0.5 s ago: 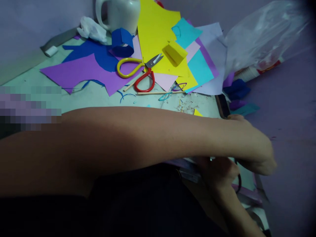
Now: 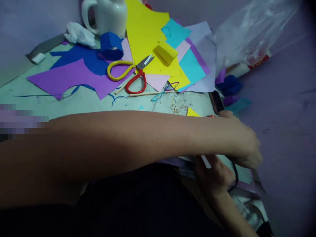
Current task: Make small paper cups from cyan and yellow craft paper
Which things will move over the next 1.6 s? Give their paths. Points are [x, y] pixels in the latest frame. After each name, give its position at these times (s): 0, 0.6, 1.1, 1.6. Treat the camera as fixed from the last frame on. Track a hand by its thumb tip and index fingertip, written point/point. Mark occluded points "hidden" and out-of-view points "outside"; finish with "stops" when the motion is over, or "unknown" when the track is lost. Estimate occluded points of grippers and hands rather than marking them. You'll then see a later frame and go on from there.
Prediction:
white marker pen: [205, 161] [215, 173] [225, 176] [240, 178]
right hand: [199, 153]/[200, 151] [208, 164]/[205, 158] [216, 167]/[215, 164] [224, 167]/[223, 162]

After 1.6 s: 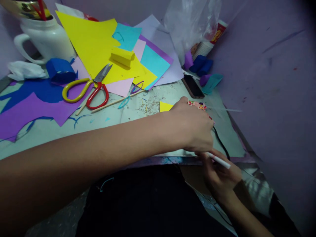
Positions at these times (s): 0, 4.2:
white marker pen: [217, 159] [213, 94]
rolled yellow paper tube: [121, 59] [195, 142]
left hand: [197, 135]/[199, 133] [200, 111]/[198, 119]
right hand: [202, 152]/[201, 148] [209, 127]/[227, 103]

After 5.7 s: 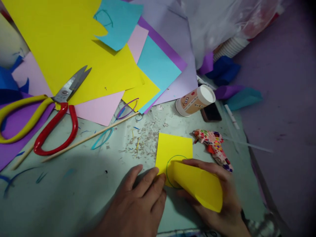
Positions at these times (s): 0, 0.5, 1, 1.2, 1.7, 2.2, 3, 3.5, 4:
yellow paper square: [173, 155] [173, 156] [175, 162] [178, 162] [181, 161] [181, 158] [172, 150] [173, 147] [194, 147]
rolled yellow paper tube: [197, 184] [199, 184] [255, 187] [245, 191] [229, 183] [230, 176] [204, 177] [195, 175] [197, 173]
left hand: [153, 207]/[169, 193] [150, 207]/[168, 193] [149, 208]/[168, 195] [148, 207]/[169, 198] [175, 164]/[155, 142] [165, 187]/[170, 179] [166, 196]/[172, 180] [158, 186]/[172, 178] unknown
right hand: [182, 189]/[198, 169] [182, 186]/[201, 168] [228, 186]/[274, 174] [228, 197]/[254, 171] [228, 199]/[228, 160] [222, 190]/[230, 149] [183, 187]/[205, 160] [178, 181]/[190, 158] [193, 173]/[194, 165]

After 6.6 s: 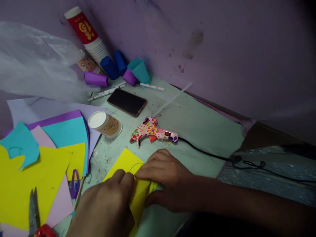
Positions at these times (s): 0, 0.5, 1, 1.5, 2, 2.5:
yellow paper square: [126, 165] [126, 165] [126, 165] [132, 174] [131, 173] [118, 176]
rolled yellow paper tube: [139, 199] [146, 183] [129, 196] [134, 192] [137, 192] [136, 182]
right hand: [141, 203]/[137, 180] [139, 204]/[135, 206] [141, 200]/[141, 207] [142, 196]/[137, 209] [149, 198]/[141, 212] [152, 196]/[144, 207]

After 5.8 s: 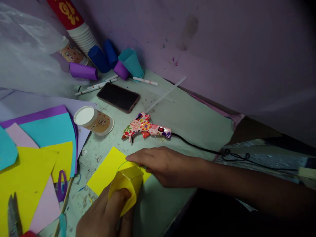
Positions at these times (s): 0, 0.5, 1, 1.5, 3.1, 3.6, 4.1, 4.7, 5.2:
yellow paper square: [113, 172] [112, 172] [114, 172] [111, 170] [109, 178] [109, 178] [100, 196] [121, 176] [120, 177]
rolled yellow paper tube: hidden hidden [126, 186] [125, 185] hidden hidden [117, 192] [132, 191] [130, 194]
right hand: [150, 169]/[126, 161] [150, 171]/[126, 161] [151, 165]/[128, 157] [147, 177]/[123, 166] [117, 219]/[104, 207] [121, 206]/[104, 200] [126, 202]/[116, 201] [140, 190]/[124, 196] [137, 189]/[123, 201]

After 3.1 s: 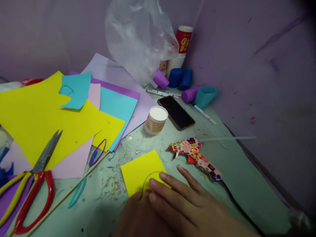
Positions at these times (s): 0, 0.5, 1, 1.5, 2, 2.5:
yellow paper square: [143, 174] [143, 174] [138, 188] [149, 179] stops
rolled yellow paper tube: hidden hidden [156, 197] [170, 207] [166, 208] hidden
right hand: [165, 229]/[148, 204] [167, 217]/[148, 197] [165, 215]/[150, 204] [174, 211]/[158, 204] [173, 208]/[158, 211] unknown

